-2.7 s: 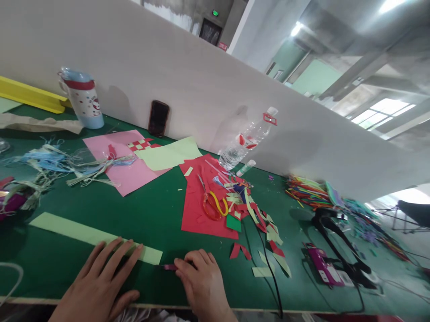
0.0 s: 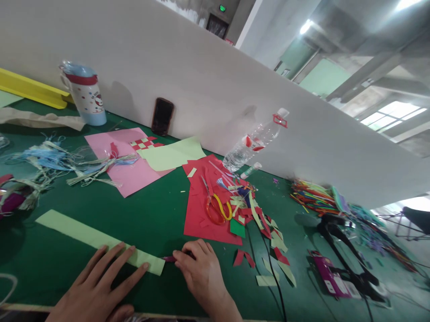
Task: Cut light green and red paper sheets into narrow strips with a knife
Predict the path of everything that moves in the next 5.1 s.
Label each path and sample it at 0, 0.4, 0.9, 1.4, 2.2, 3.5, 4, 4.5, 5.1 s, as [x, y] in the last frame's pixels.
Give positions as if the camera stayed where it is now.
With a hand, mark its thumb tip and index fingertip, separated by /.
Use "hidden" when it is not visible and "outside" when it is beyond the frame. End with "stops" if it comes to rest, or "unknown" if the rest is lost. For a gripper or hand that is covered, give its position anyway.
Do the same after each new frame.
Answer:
folded light green paper: [101, 241] [100, 242] [101, 241] [101, 241] [109, 243] stops
slim pink utility knife: [173, 259] [173, 259] [169, 257] [166, 255] [160, 257] [158, 259] [158, 259] [156, 257] [153, 254]
left hand: [134, 298]/[148, 267] [138, 301]/[150, 268] [139, 302]/[151, 268] [138, 303]/[151, 268] [138, 309]/[152, 274] [128, 310]/[142, 266] stops
right hand: [180, 256]/[174, 253] [178, 257]/[173, 253] [173, 255]/[169, 252] [170, 252]/[166, 249] [163, 255]/[160, 252] [162, 256]/[158, 253] [162, 256]/[158, 253] [162, 252]/[157, 250] [159, 251]/[155, 249]

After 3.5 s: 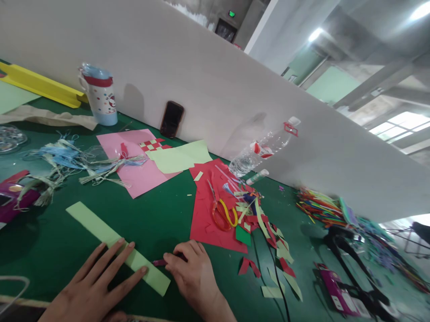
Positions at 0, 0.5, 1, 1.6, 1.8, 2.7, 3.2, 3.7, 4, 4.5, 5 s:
folded light green paper: [118, 245] [117, 245] [117, 244] [117, 244] [118, 244] [119, 247] [121, 249] [124, 251] [123, 251] [126, 253] [127, 254]
slim pink utility knife: [163, 263] [163, 262] [162, 260] [159, 258] [159, 258] [158, 259] [156, 257] stops
left hand: [132, 313]/[148, 269] [132, 313]/[148, 270] [131, 314]/[149, 270] [131, 313]/[149, 269] [132, 313]/[149, 270] [127, 312]/[141, 266] [128, 313]/[144, 267] [127, 316]/[144, 270] [127, 316]/[145, 270] [122, 317]/[138, 262] [121, 313]/[136, 265]
right hand: [167, 260]/[163, 257] [167, 259]/[164, 257] [168, 256]/[163, 253] [164, 254]/[161, 252] [163, 255]/[160, 252] [162, 256]/[159, 253] [159, 256]/[157, 251] stops

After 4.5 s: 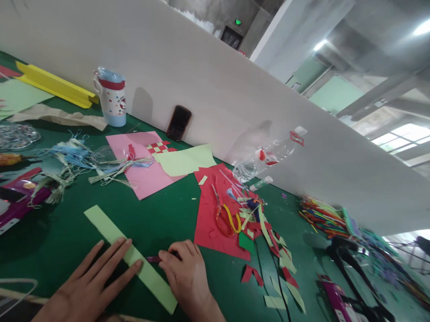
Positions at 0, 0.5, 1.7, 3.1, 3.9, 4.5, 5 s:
folded light green paper: [130, 255] [131, 256] [133, 258] [135, 263] stops
slim pink utility knife: [157, 259] [159, 260] [154, 257] [152, 256] [151, 259] [151, 254] [149, 254]
left hand: [125, 320]/[143, 265] [124, 316]/[141, 268] [124, 321]/[143, 270] outside/[142, 268] outside/[141, 267] outside/[141, 269] outside/[139, 273]

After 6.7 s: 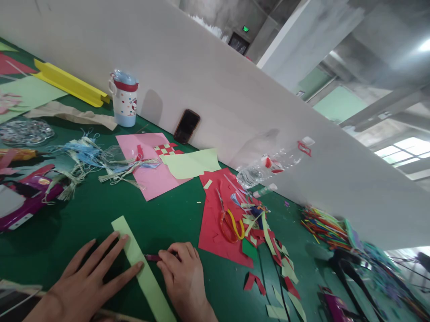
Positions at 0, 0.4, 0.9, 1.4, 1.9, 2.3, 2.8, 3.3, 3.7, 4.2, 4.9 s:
right hand: [161, 257]/[159, 256] [162, 259]/[160, 259] [161, 257]/[159, 256] [161, 253]/[159, 252] [157, 251]/[156, 250] [156, 250]/[156, 250] [163, 257]/[160, 258] [162, 257]/[159, 257] [160, 255]/[158, 255] [157, 254]/[156, 254] [155, 251]/[153, 251]

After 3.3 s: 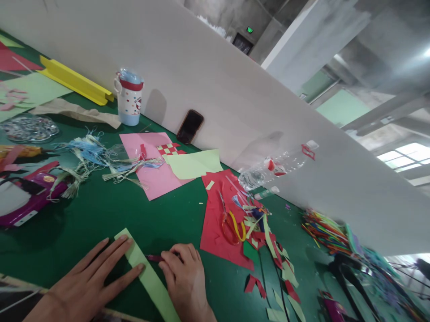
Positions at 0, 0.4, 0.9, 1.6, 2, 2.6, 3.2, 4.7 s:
slim pink utility knife: [159, 259] [158, 257] [154, 256] [153, 253] [153, 253] [153, 249] [149, 248] [148, 243]
left hand: outside/[139, 267] outside/[141, 267] outside/[141, 266] outside/[143, 269] outside/[144, 268] outside/[146, 267] outside/[144, 268] [120, 300]/[143, 272]
right hand: [163, 257]/[160, 257] [162, 255]/[159, 256] [159, 254]/[157, 254] [156, 251]/[155, 251] [156, 251]/[155, 251] [156, 248]/[154, 248] [153, 246]/[152, 246] [151, 243]/[151, 242]

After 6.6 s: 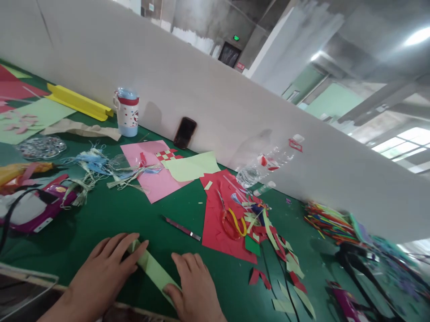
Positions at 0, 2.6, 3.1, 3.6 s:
folded light green paper: [157, 274] hidden hidden [147, 230]
narrow light green paper strip: hidden [173, 263] [211, 203] [212, 185]
right hand: [170, 280]/[169, 256] [183, 284]/[179, 269] [216, 200]/[217, 201] [226, 186]/[228, 180]

